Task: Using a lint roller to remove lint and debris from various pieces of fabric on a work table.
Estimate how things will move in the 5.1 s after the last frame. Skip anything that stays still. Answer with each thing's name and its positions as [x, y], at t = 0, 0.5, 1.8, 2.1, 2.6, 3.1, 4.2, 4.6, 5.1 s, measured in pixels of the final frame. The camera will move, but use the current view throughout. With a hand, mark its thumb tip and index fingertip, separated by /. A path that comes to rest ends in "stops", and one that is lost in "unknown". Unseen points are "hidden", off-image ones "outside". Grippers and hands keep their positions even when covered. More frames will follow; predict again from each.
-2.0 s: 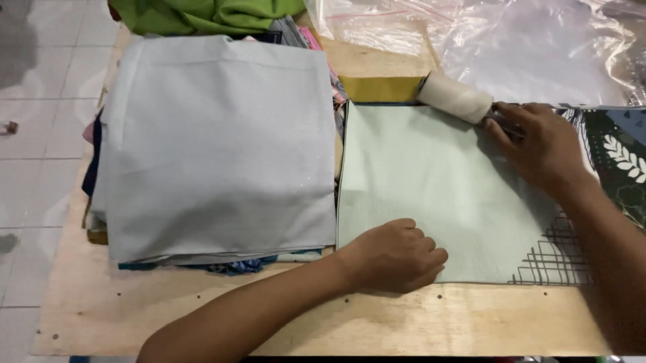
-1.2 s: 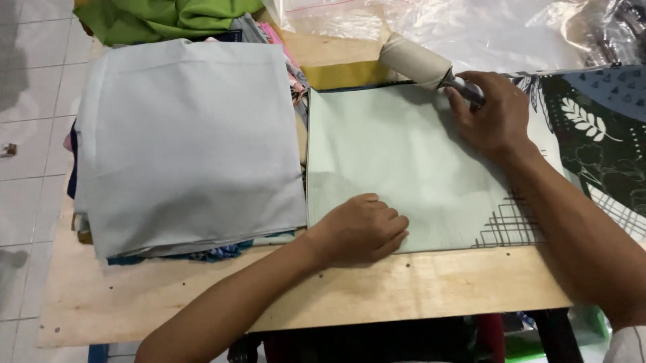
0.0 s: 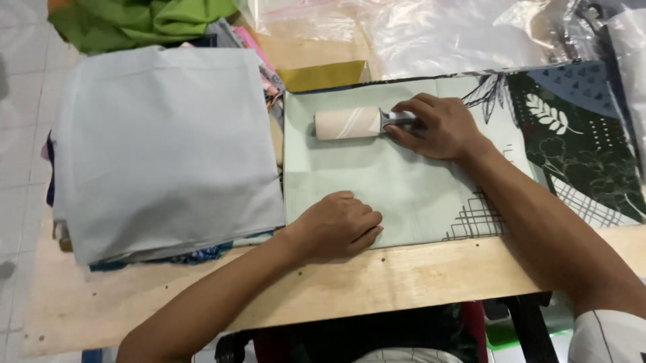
lint roller with grey handle: [370, 122] [369, 130] [362, 117] [387, 69] [379, 72] [382, 72] [445, 64] [474, 92] [491, 87]
right hand: [390, 133]/[394, 113] [389, 137]/[390, 117] [395, 125]/[388, 104] [415, 98]/[418, 82] [407, 93]/[410, 81] [417, 90]/[416, 80] [494, 56]/[486, 85] [528, 72]/[529, 111] [550, 70]/[542, 106]

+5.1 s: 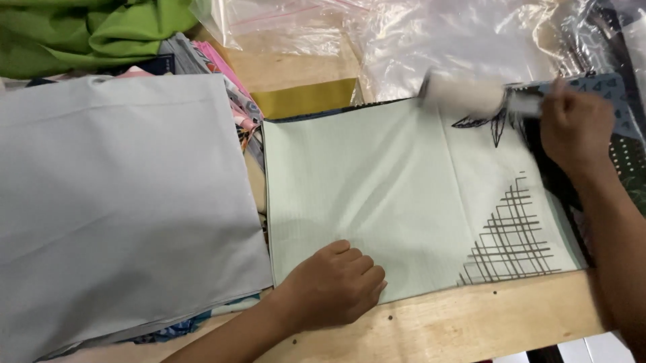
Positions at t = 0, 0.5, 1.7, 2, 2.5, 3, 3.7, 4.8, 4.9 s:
lint roller with grey handle: [492, 99] [492, 137] [492, 110] [510, 108] [506, 80] [481, 93] [479, 102] [581, 36] [576, 34]
right hand: [558, 82]/[548, 121] [552, 92]/[555, 128] [556, 85]/[553, 124] [574, 89]/[566, 124] [569, 78]/[559, 109] [545, 81]/[533, 113] [545, 83]/[540, 117] [598, 63]/[597, 54] [580, 71]/[593, 40]

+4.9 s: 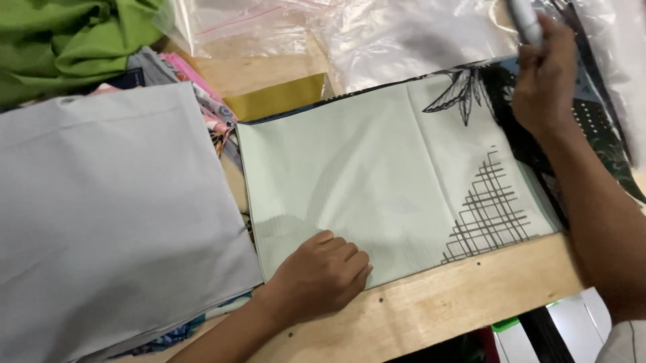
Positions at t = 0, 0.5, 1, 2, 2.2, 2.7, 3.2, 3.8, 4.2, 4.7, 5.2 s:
lint roller with grey handle: [521, 10] [465, 7] [419, 26] stops
mint and dark green patterned fabric: [424, 171] [424, 171] [424, 171] [424, 171] [424, 171] [433, 169] [458, 164] [354, 199] [343, 197] [339, 200] [343, 193]
left hand: [368, 265]/[346, 277] [370, 268]/[347, 277] [376, 281]/[357, 283] [540, 82]/[544, 43] [535, 86]/[540, 56] [563, 72]/[572, 51] [497, 26]/[534, 26] [241, 124]/[267, 132] [227, 117]/[253, 130] [223, 116]/[234, 138] [229, 124]/[237, 133]
right hand: [532, 45]/[539, 14] [528, 28]/[519, 16] [531, 61]/[530, 38] [614, 197]/outside [616, 198]/outside [625, 192]/[645, 173] [603, 221]/[616, 200] [326, 305]/[308, 293] [308, 311]/[271, 303] [270, 331]/[259, 310] [282, 312]/[265, 311]

